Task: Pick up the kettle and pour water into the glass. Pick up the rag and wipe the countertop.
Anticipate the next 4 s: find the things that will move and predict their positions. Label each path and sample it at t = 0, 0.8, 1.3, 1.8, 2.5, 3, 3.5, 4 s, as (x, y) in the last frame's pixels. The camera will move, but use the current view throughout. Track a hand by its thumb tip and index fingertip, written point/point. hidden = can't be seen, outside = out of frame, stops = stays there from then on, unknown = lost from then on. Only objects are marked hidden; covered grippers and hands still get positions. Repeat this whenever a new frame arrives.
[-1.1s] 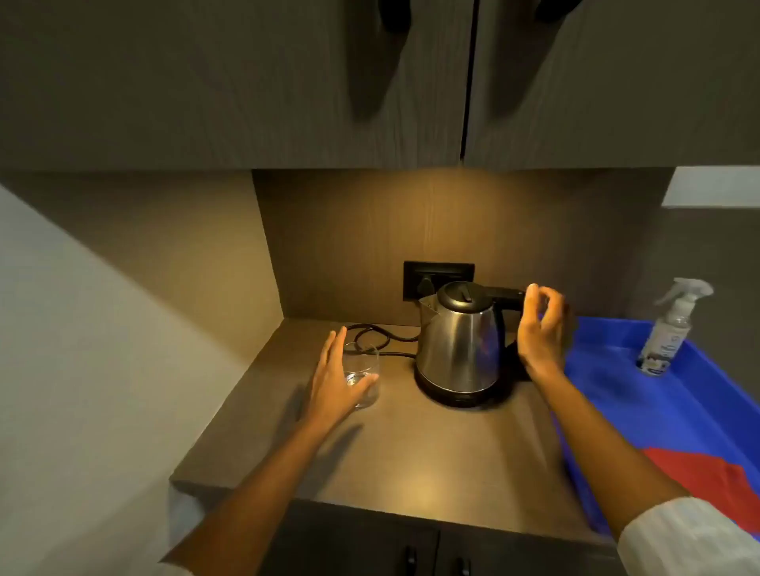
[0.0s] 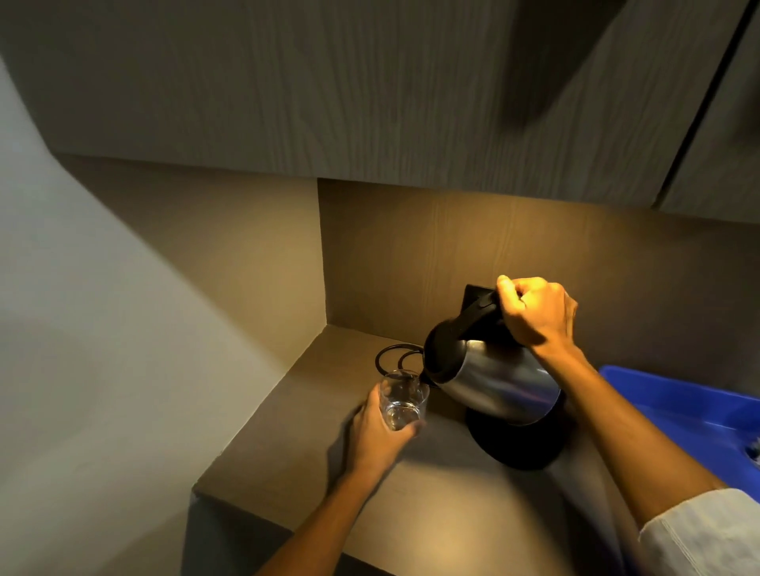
stainless steel electric kettle: (493, 371) (485, 357) (486, 352) (491, 353) (512, 376) (530, 391) stops
left hand: (425, 426)/(387, 382) (423, 426)/(385, 382) (424, 426)/(388, 383) (425, 427)/(387, 382) (420, 424)/(377, 381) (422, 423)/(379, 382) (443, 423)/(384, 365) (734, 567)/(745, 544)
right hand: (505, 276)/(517, 314) (476, 260)/(486, 293) (472, 256)/(486, 289) (482, 259)/(494, 291) (593, 312)/(579, 335) (633, 346)/(612, 357) (650, 362)/(620, 370) outside

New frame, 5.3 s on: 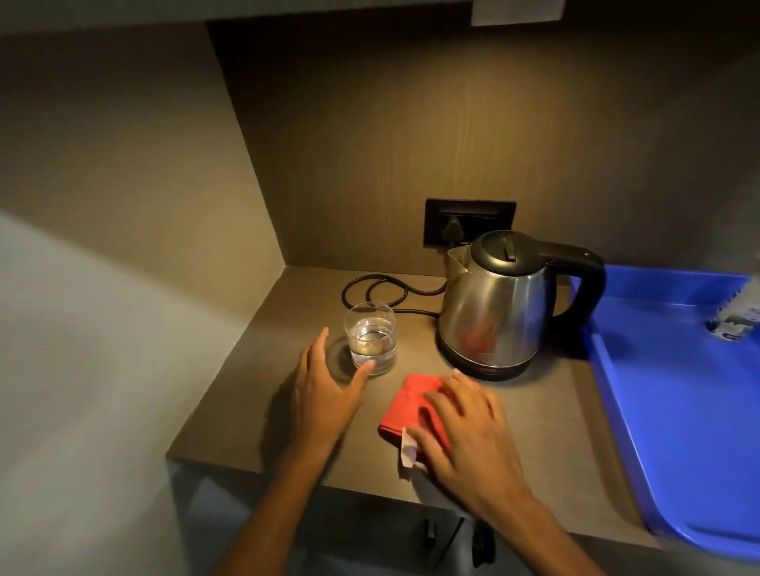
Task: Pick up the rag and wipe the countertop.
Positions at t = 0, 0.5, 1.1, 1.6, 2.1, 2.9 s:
clear drinking glass: (372, 340) (354, 328) (294, 320) (321, 312) (341, 329) (360, 332)
red folded rag: (422, 413) (412, 377) (350, 365) (393, 378) (408, 424) (446, 422)
left hand: (371, 365)/(327, 330) (383, 347)/(331, 313) (325, 340)/(272, 304) (353, 334)/(297, 296) (369, 351)/(321, 312) (422, 392)/(389, 337)
right hand: (416, 423)/(426, 394) (385, 399)/(402, 352) (327, 390)/(324, 352) (371, 397)/(376, 354) (387, 451)/(383, 403) (439, 412)/(449, 401)

